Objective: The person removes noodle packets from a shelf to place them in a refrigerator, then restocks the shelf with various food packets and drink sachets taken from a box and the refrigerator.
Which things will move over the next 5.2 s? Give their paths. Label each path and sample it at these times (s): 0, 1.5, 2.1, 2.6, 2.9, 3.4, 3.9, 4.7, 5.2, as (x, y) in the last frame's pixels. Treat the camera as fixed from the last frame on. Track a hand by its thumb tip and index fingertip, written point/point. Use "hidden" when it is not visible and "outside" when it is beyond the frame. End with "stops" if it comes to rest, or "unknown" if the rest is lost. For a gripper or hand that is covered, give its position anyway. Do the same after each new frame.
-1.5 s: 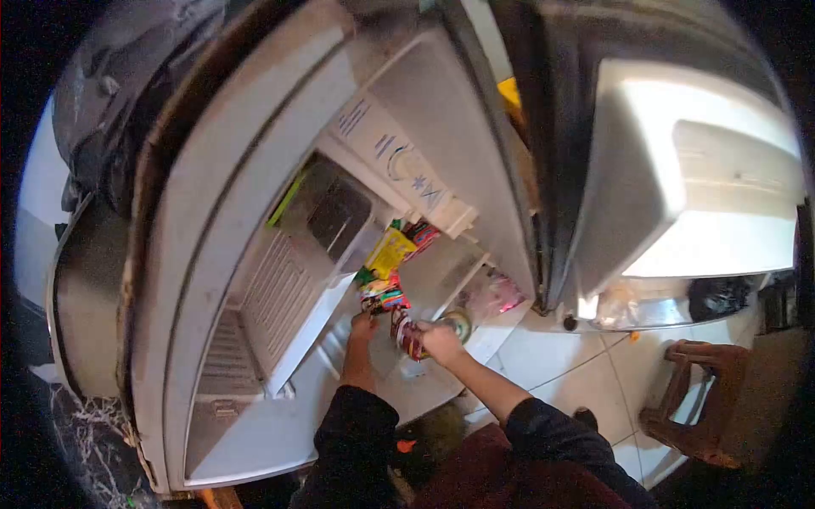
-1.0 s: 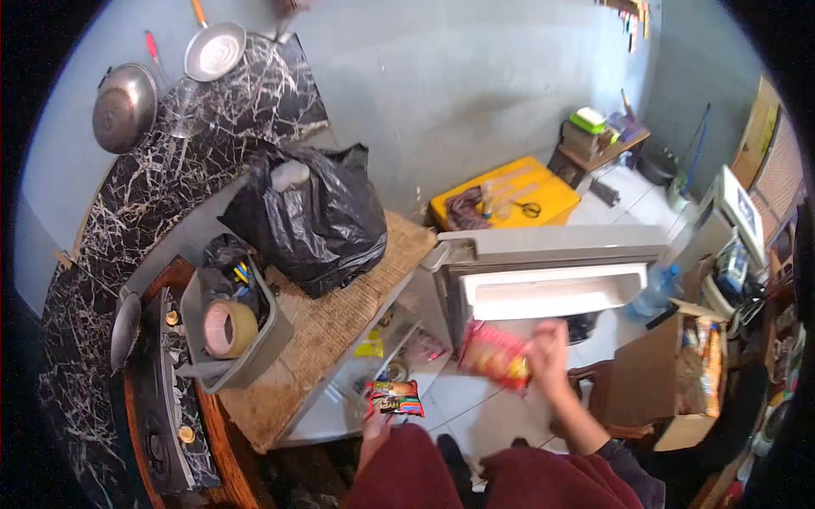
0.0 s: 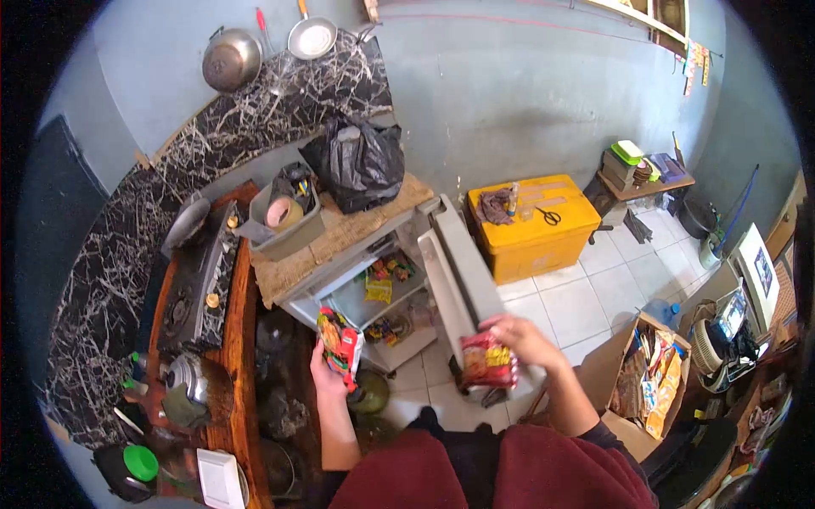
black Indomie Hype Abis noodle packet: (339, 346) (592, 137) (621, 60) outside outside outside stops
red Sakura noodle packet: (488, 361) (623, 154) (642, 76) outside outside outside outside outside outside
left hand: (315, 338)/(329, 327) (588, 140)/(578, 124) (624, 72)/(602, 40) outside outside outside outside outside outside
right hand: (494, 330)/(486, 333) (634, 149)/(633, 152) (644, 64)/(643, 65) outside outside outside outside outside outside

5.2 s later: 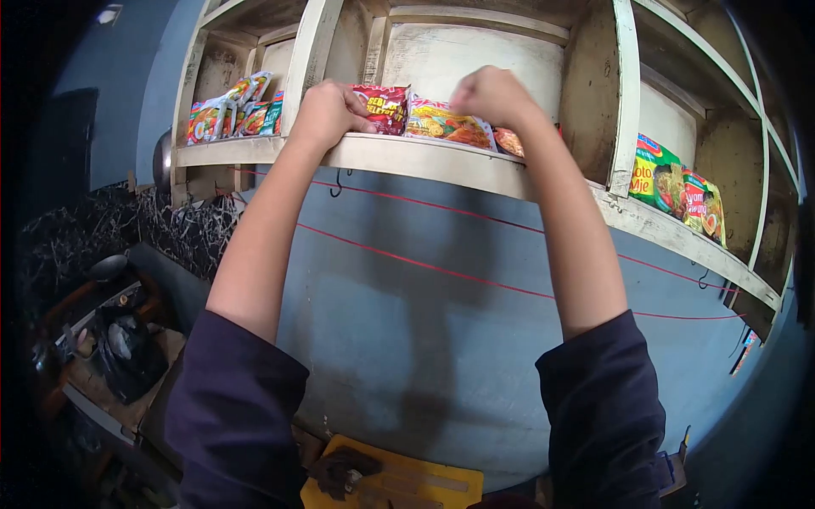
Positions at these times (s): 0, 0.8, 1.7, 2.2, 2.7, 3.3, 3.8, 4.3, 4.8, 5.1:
grey refrigerator door: hidden (152, 461) (152, 461) (153, 448) (189, 481) outside outside outside stops
green Indomie Soto Mie packet: hidden hidden hidden hidden hidden (189, 446) (189, 446) (189, 446) (208, 447) (204, 450)
left hand: (368, 126)/(364, 102) outside unknown
right hand: (457, 107)/(461, 100) outside (109, 488)/(103, 482) (74, 397)/(71, 388) (70, 405)/(71, 405) unknown

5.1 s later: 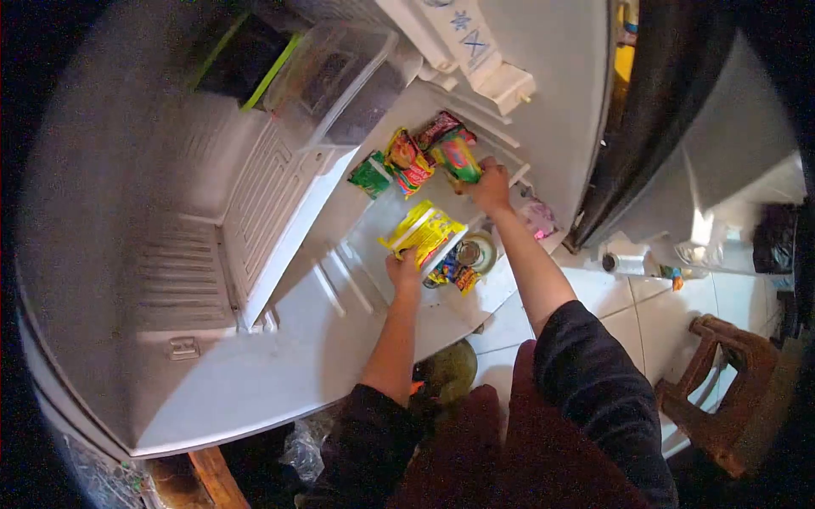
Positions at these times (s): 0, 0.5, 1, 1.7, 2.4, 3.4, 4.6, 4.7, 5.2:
grey refrigerator door: (716, 172) (716, 172) (702, 141) (660, 217) (552, 274) stops
yellow Indomie noodle packet: (423, 233) outside hidden hidden hidden hidden hidden hidden hidden
left hand: (415, 244)/(411, 245) outside/(374, 505) unknown

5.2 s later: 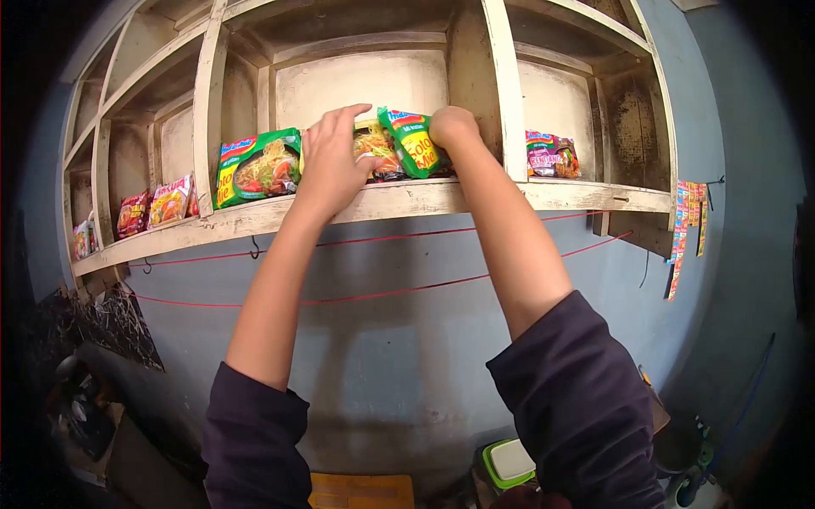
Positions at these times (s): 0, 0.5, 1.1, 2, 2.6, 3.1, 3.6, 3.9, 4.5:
grey refrigerator door: outside outside outside outside outside outside outside (127, 505) outside
green Indomie Soto Mie packet: (414, 140) (406, 80) (278, 99) (243, 160) hidden hidden hidden hidden hidden
left hand: (373, 157)/(367, 111) (372, 136)/(356, 99) (250, 112)/(256, 77) (217, 215)/(202, 188) outside unknown
right hand: (437, 135)/(439, 128) (441, 46)/(458, 48) (306, 77)/(318, 72) (317, 167)/(316, 152) outside unknown

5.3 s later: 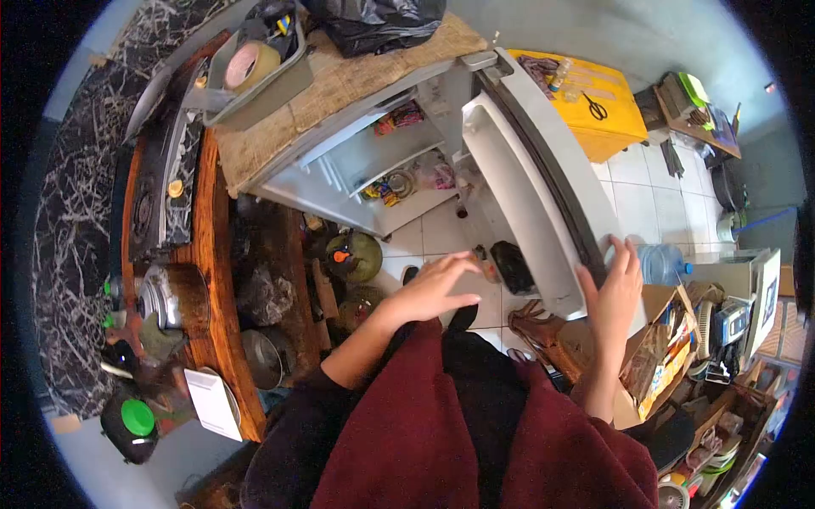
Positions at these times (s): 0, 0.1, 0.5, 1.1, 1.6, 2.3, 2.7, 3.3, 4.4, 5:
grey refrigerator door: (539, 193) (553, 191) (570, 167) (570, 167) (570, 167) (570, 167) (570, 167) (527, 189) (378, 124) (378, 124)
yellow and red Indomie noodle packet: (385, 125) (385, 125) (385, 125) (385, 125) (395, 119) (393, 126) (351, 161) (347, 477) hidden hidden
purple Indomie Rendang noodle packet: (407, 116) (407, 116) (406, 116) (404, 116) (417, 134) (422, 141) (449, 190) (611, 255) (437, 134) (761, 114)
left hand: (476, 301)/(475, 271) (450, 272)/(450, 250) (387, 172)/(386, 173) (373, 138)/(367, 141) (377, 135)/(378, 136) (374, 145)/(375, 146) (320, 214)/(329, 209) (327, 223)/(355, 205) (369, 145)/(400, 150) (692, 24)/(702, 41)
right hand: (587, 267)/(617, 238) (598, 244)/(632, 225) (430, 190)/(432, 177) (414, 123)/(414, 120) (421, 154)/(420, 151) (426, 156)/(423, 152) (476, 221)/(481, 195) (639, 218)/(635, 206) (494, 121)/(490, 111) (770, 148)/(763, 131)

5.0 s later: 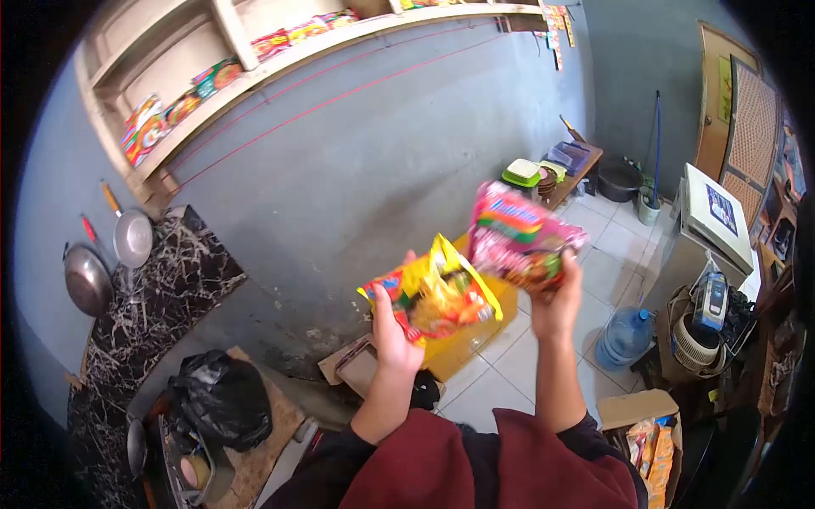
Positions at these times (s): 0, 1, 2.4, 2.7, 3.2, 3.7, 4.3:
yellow and red Indomie noodle packet: (433, 296) (491, 30) (533, 260) (532, 287) (520, 215) (509, 137) (479, 40)
purple Indomie Rendang noodle packet: (520, 238) (517, 53) (523, 294) (524, 309) (535, 219) (514, 118) (531, 46)
left hand: (369, 287)/(406, 264) (483, 14)/(490, 16) (514, 273)/(519, 279) (511, 304)/(516, 311) (502, 221)/(510, 226) (502, 127)/(505, 124) (487, 27)/(485, 29)
right hand: (560, 254)/(543, 239) (527, 31)/(521, 25) (539, 293)/(539, 292) (527, 312)/(534, 310) (541, 226)/(544, 222) (532, 132)/(527, 125) (544, 39)/(534, 35)

